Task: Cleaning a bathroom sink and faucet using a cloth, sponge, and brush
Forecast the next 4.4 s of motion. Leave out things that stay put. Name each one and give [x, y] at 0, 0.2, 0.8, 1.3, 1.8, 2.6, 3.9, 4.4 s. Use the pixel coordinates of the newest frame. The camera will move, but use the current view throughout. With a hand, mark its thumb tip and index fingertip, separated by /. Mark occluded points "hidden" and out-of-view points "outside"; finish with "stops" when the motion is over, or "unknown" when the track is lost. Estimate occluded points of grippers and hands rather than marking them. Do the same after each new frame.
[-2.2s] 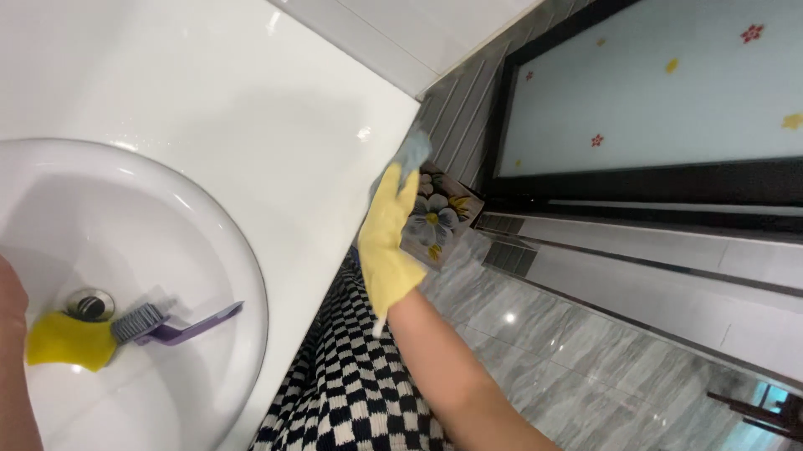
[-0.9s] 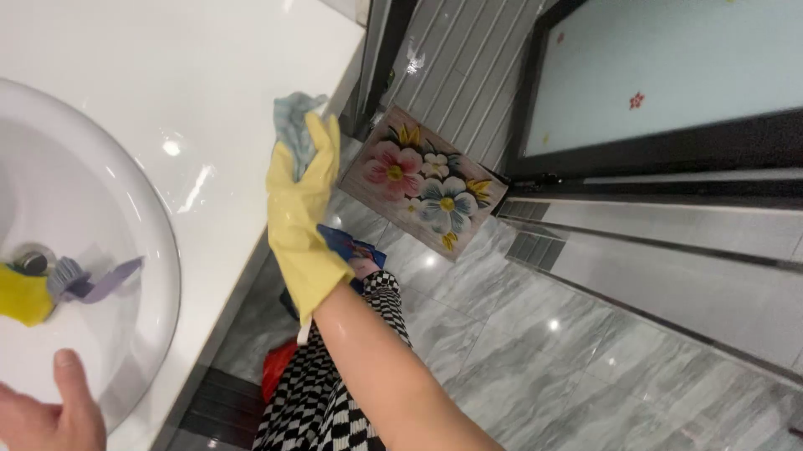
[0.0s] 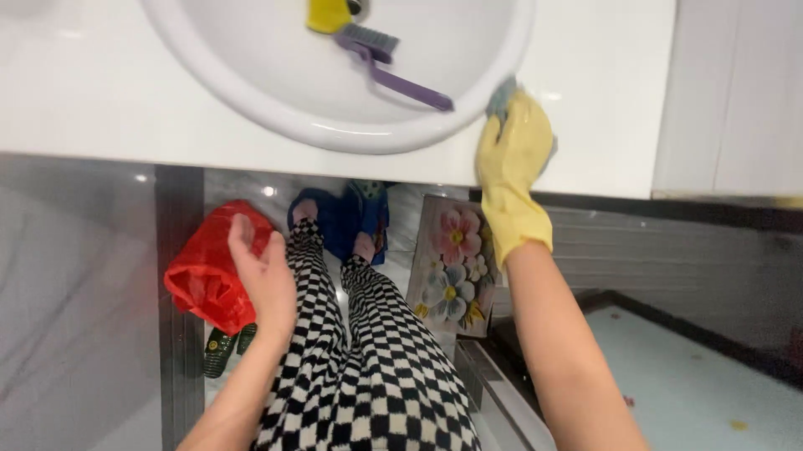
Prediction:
gray-blue cleaning cloth: [504, 100] [421, 147] outside [506, 159] [582, 3] [381, 32] hidden outside
left hand: [274, 233]/[238, 214] [258, 238]/[237, 225] [205, 149]/[179, 132] [197, 91]/[157, 54] [281, 50]/[282, 37] outside [388, 32]/[375, 45] [311, 97]/[299, 49]
right hand: [499, 116]/[498, 111] [399, 159]/[401, 153] outside [472, 184]/[450, 172] outside outside outside/[318, 23] [427, 70]/[447, 34]

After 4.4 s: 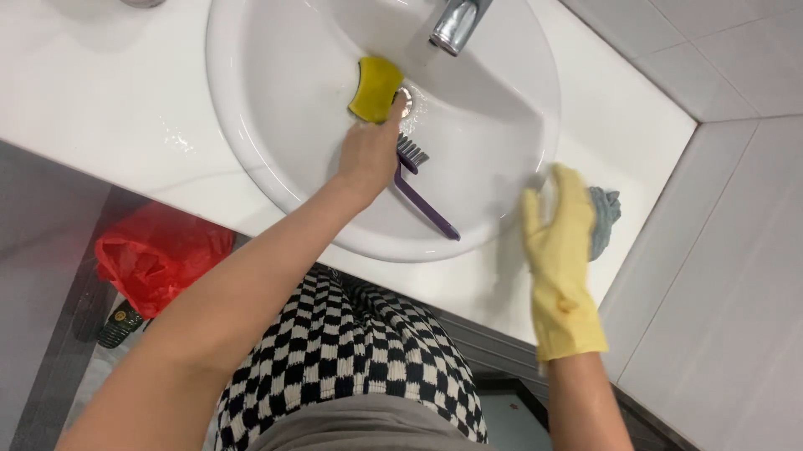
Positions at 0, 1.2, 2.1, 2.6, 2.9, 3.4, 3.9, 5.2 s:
purple scrub brush: [418, 188] [630, 128] [449, 57] [521, 193] [441, 13] [501, 170] [535, 202] [531, 217]
right hand: [522, 191]/[544, 165] [611, 148]/[599, 144] [439, 107]/[444, 115] [511, 220]/[519, 229] [416, 52]/[412, 78] [491, 204]/[497, 209] [527, 231]/[536, 236] [523, 251]/[531, 249]

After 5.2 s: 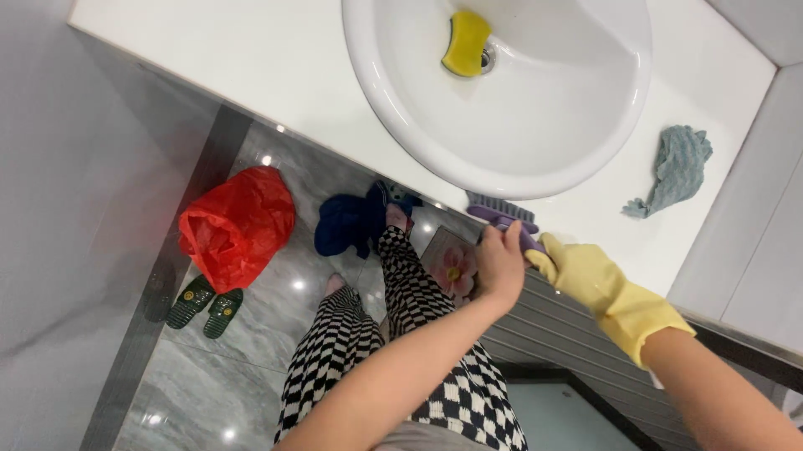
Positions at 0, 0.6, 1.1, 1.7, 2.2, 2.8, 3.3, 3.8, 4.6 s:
gray-blue cleaning cloth: [678, 168] [678, 168] [678, 168] [678, 168] [646, 117] [575, 164] [386, 200] [466, 95] [444, 312]
purple scrub brush: [512, 224] [318, 73] [304, 80] [494, 223] [696, 274] [636, 269] [600, 277] [581, 268] [570, 216]
left hand: [518, 223]/[513, 241] [325, 60]/[307, 80] [304, 61]/[291, 87] [499, 216]/[506, 238] [651, 175]/[678, 105] [547, 159]/[561, 125] [387, 231]/[402, 209] [476, 121]/[470, 74] [411, 334]/[455, 312]
right hand: [526, 255]/[538, 250] [298, 148]/[314, 140] [284, 152]/[295, 138] [518, 247]/[521, 245] [683, 296]/[644, 303] [636, 288]/[595, 287] [598, 288]/[567, 289] [578, 278]/[550, 291] [589, 232]/[564, 249]

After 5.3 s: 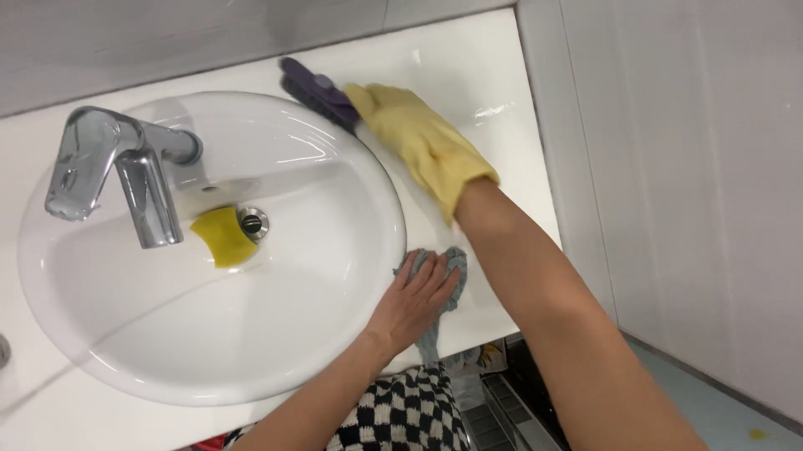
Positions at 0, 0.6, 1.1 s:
gray-blue cleaning cloth: [439, 283] [259, 151] [416, 354]
purple scrub brush: [331, 100] [506, 208] [541, 192]
left hand: [438, 308]/[457, 270] [254, 142]/[222, 137] [415, 397]/[438, 356]
right hand: [349, 94]/[361, 109] [546, 269]/[524, 252] [570, 218]/[551, 240]

